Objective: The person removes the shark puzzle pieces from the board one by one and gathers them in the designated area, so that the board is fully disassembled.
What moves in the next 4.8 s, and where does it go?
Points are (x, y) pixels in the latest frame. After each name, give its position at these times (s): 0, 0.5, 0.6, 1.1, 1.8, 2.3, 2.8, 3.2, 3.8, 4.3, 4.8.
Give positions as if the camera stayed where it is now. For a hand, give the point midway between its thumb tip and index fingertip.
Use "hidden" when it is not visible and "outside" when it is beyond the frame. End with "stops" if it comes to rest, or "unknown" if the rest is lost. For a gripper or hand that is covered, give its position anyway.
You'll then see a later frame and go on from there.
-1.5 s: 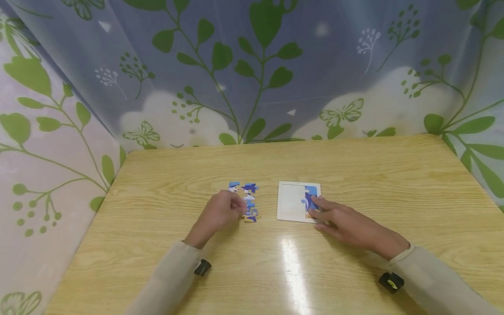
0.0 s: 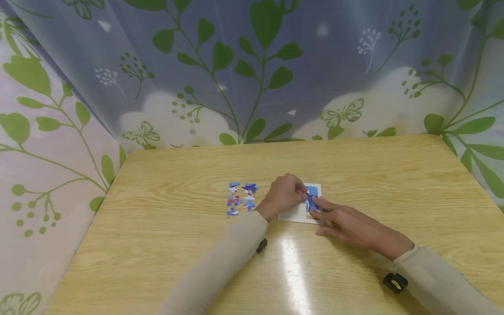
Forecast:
light blue corner puzzle piece: (313, 191) (313, 190) (313, 190) (301, 187) (271, 188) stops
left hand: (303, 193) (306, 192) (306, 192) (296, 189) (267, 190) (265, 190) (280, 191) (300, 198) (304, 200) stops

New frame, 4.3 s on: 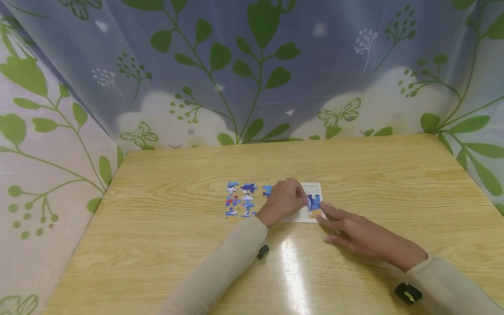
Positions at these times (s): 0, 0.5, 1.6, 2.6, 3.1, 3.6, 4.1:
dark blue and white shark puzzle piece: (313, 202) (313, 202) (288, 195) (268, 203) stops
left hand: (303, 200) (303, 199) (278, 195) (261, 202) (277, 201) (302, 206) (307, 208)

